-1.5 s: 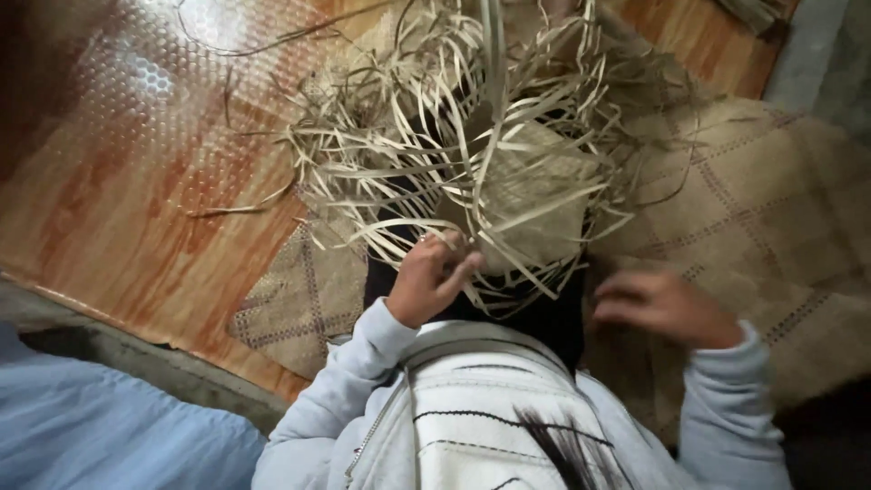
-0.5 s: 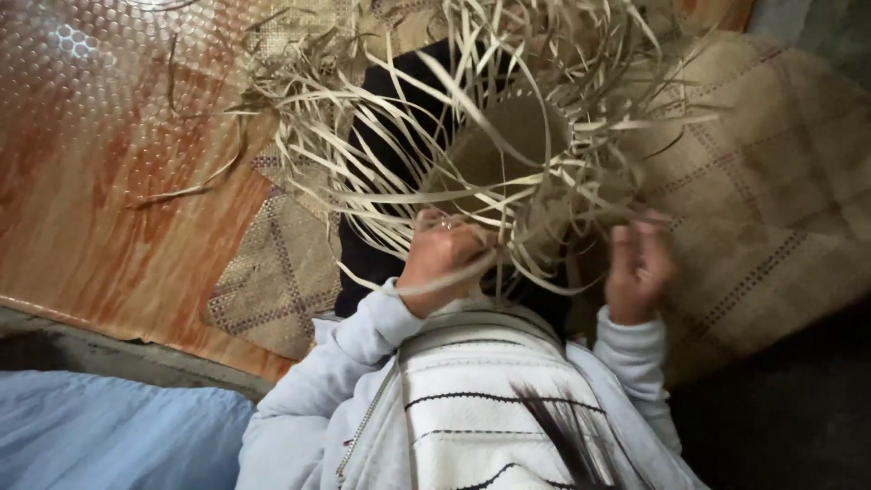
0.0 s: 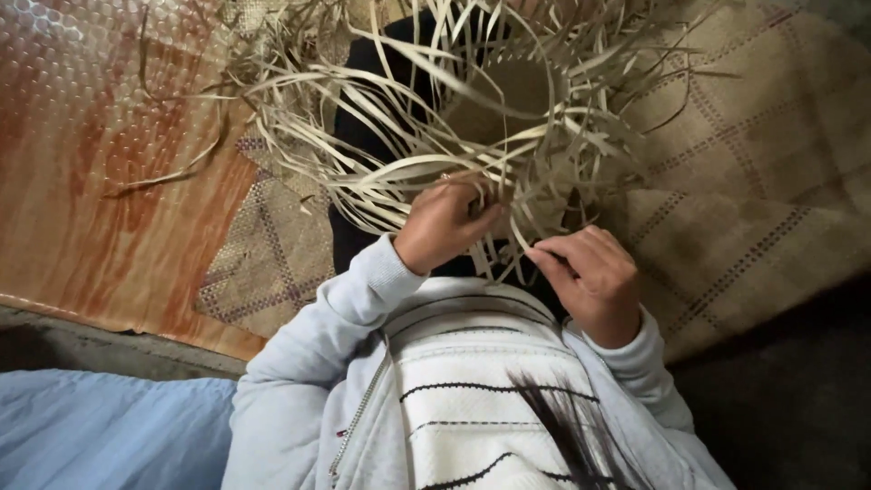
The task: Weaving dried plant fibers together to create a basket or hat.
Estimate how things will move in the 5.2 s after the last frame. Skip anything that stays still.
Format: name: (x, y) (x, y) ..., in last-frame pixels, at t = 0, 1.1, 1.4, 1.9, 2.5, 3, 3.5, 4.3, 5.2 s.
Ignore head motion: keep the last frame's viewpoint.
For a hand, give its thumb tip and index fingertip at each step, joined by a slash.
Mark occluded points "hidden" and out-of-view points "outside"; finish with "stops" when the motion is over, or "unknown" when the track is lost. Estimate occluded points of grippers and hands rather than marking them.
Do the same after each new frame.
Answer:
partly woven straw basket: (506, 143) (506, 144) (488, 147) (496, 146) (509, 146) (499, 144) (545, 144) (525, 152) (496, 148)
left hand: (508, 206)/(473, 226) (259, 242)/(276, 210) (159, 236)/(137, 206) (480, 196)/(464, 207) (491, 218)/(489, 221) (488, 230)/(488, 234) (488, 244)/(493, 227) (468, 218)/(475, 220) (490, 225)/(469, 237)
right hand: (524, 249)/(533, 243) (480, 281)/(473, 254) (502, 290)/(491, 275) (504, 255)/(495, 244) (494, 189)/(483, 199) (488, 182)/(497, 193) (491, 193)/(496, 194) (491, 295)/(497, 293) (501, 219)/(492, 216)

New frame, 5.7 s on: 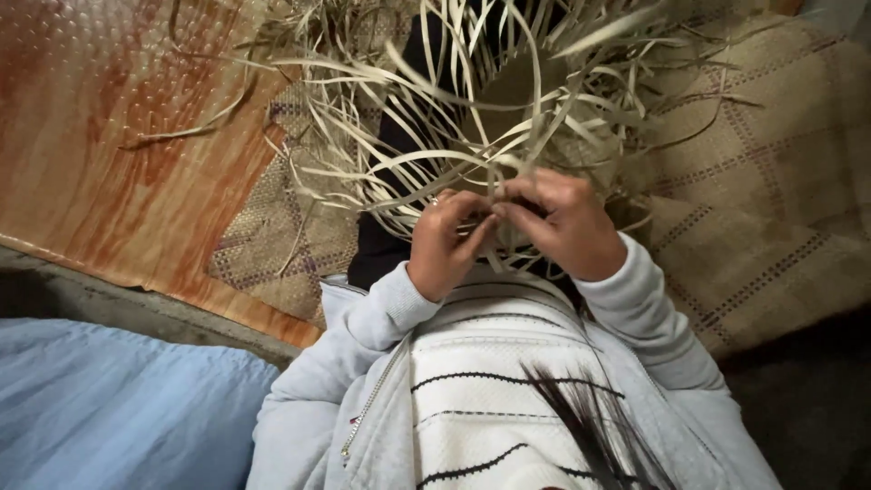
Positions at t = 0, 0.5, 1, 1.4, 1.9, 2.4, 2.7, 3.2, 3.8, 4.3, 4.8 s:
partly woven straw basket: (520, 143) (516, 139) (521, 144) (518, 144) (519, 143) (527, 143) (546, 142) (567, 135) (556, 133) (522, 149) (516, 140)
left hand: (499, 216)/(490, 215) (499, 220)/(493, 220) (502, 217)/(485, 227) (506, 220)/(490, 226) (503, 223)/(493, 222) (508, 223)/(493, 218) (487, 210)/(491, 207) (496, 217)/(497, 210) (502, 226)/(517, 206) (518, 224)/(498, 227) (528, 192)/(502, 172)
right hand: (503, 197)/(496, 191) (514, 188)/(522, 196) (527, 237)/(537, 242) (515, 235)/(515, 228) (532, 207)/(524, 184) (507, 185)/(503, 188) (541, 239)/(557, 226) (553, 252)/(554, 252) (536, 235)/(545, 223) (546, 213)/(548, 221) (542, 213)/(546, 133)

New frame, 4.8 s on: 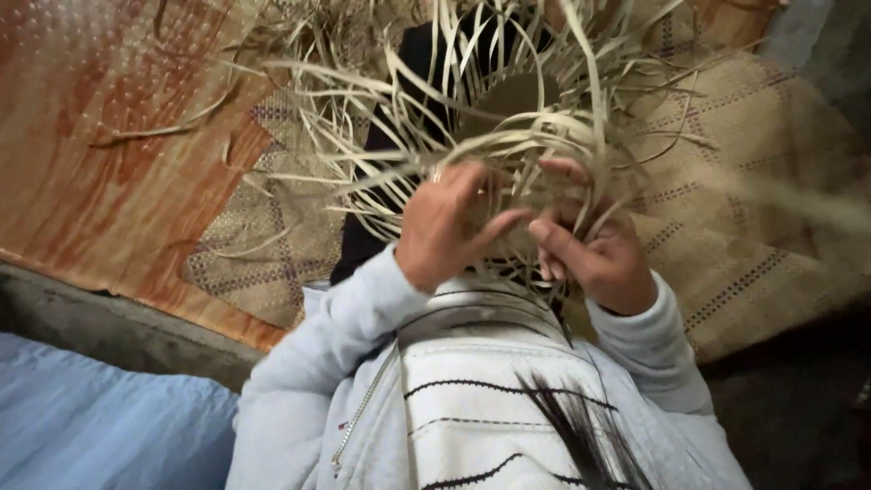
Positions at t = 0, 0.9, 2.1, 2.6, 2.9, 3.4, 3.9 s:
left hand: (521, 211)/(498, 190) outside (513, 209)/(497, 214) (495, 208)/(488, 214) (516, 214)/(508, 209) (532, 220)/(505, 223) (531, 207)/(490, 227)
right hand: (536, 231)/(546, 157) (682, 333)/(700, 322) (526, 178)/(530, 188) (749, 152)/(737, 150) (603, 354)/(585, 343) (545, 228)/(549, 207) (529, 222)/(533, 225)

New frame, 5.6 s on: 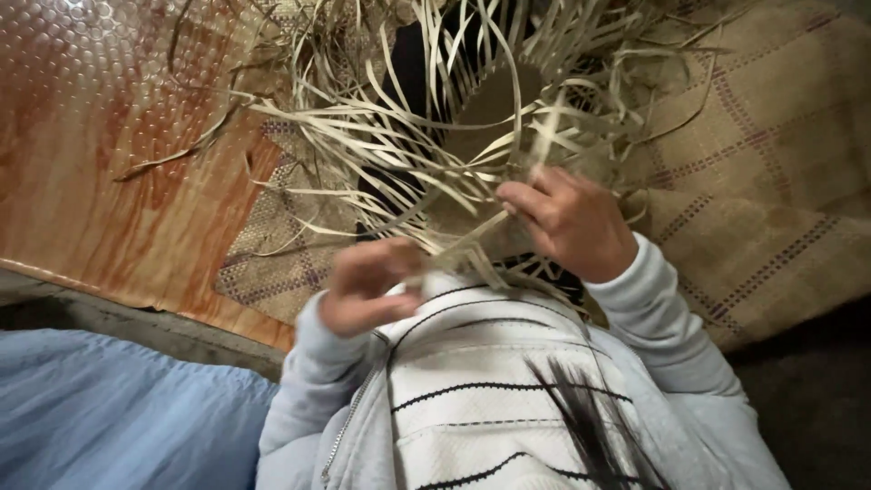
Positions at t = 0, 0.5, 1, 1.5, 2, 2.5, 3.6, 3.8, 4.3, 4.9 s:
partly woven straw basket: (504, 161) (494, 161) (508, 146) (519, 146) (513, 153) (496, 158) (499, 149) (504, 151) (502, 148) (502, 143)
left hand: (430, 307)/(420, 296) (99, 278)/(87, 283) (493, 216)/(498, 187) (501, 211)/(506, 206) (386, 217)/(406, 205) (473, 214)/(442, 205) (455, 215)/(459, 219) (460, 219)/(461, 227) (470, 210)/(464, 216) (486, 222)/(476, 214)
right hand: (508, 202)/(511, 191) (507, 194)/(505, 180) (512, 197)/(504, 181) (522, 182)/(511, 174) (526, 184)/(518, 185) (518, 178)/(511, 168) (474, 267)/(476, 260) (476, 265)/(471, 260) (504, 233)/(504, 226) (496, 213)/(497, 226)

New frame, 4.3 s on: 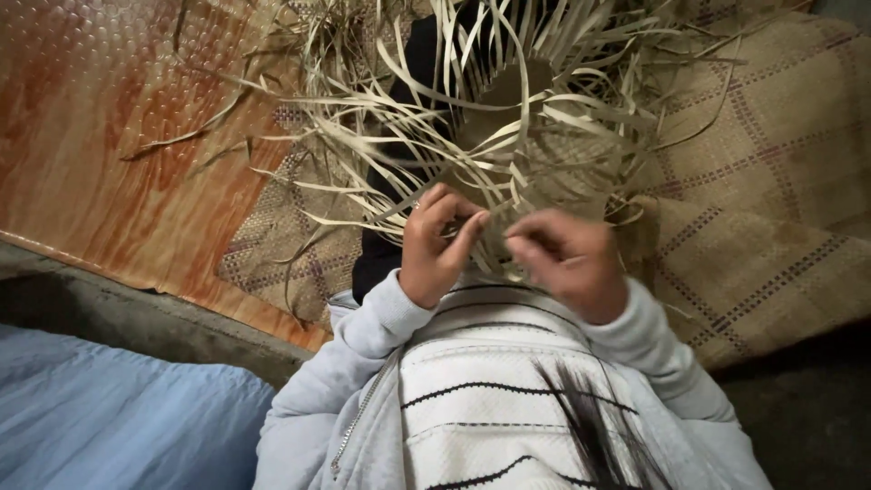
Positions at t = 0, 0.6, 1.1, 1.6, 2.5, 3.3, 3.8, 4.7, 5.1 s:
partly woven straw basket: (527, 152) (528, 148) (521, 152) (515, 162) (520, 162) (519, 160) (517, 162) stops
left hand: (489, 214)/(483, 220) (505, 228)/(495, 218) (492, 223)/(482, 230) (500, 227)/(490, 237) (492, 222)/(483, 227) (492, 221)/(486, 231) (497, 220)/(484, 232) (500, 214)/(499, 234) (496, 213)/(492, 235)
right hand: (522, 239)/(523, 232) (516, 219)/(516, 232) (541, 166)/(530, 131) (488, 205)/(490, 200) (507, 242)/(520, 245) (522, 192)/(515, 182) (495, 190)/(500, 190) (508, 240)/(522, 226) (510, 233)/(529, 228)

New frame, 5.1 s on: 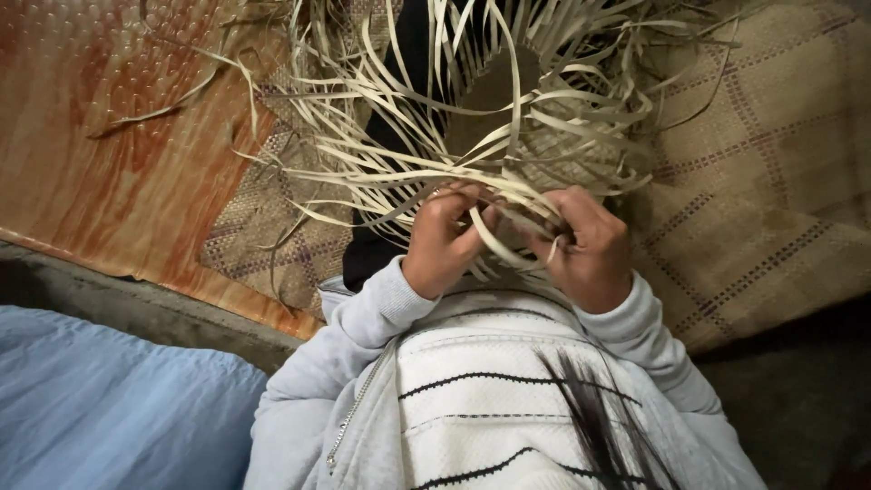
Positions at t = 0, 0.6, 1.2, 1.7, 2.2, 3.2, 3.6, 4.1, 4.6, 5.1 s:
partly woven straw basket: (514, 143) (522, 145) (529, 144) (519, 143) (510, 143) (545, 141) (557, 151) (569, 149) (544, 163) (525, 152)
left hand: (498, 197)/(493, 220) (502, 218)/(484, 221) (516, 135)/(517, 106) outside outside (533, 206)/(530, 200) (514, 189)/(502, 200) (451, 225)/(455, 183) (333, 227)/(342, 195) (263, 226)/(217, 162)
right hand: (512, 218)/(532, 213) (528, 193)/(514, 198) (526, 237)/(529, 208) (606, 292)/(617, 280) (639, 295)/(653, 321) (549, 198)/(564, 174) (491, 271)/(485, 264) (482, 310)/(492, 302) (600, 215)/(604, 209) (615, 190)/(621, 181)

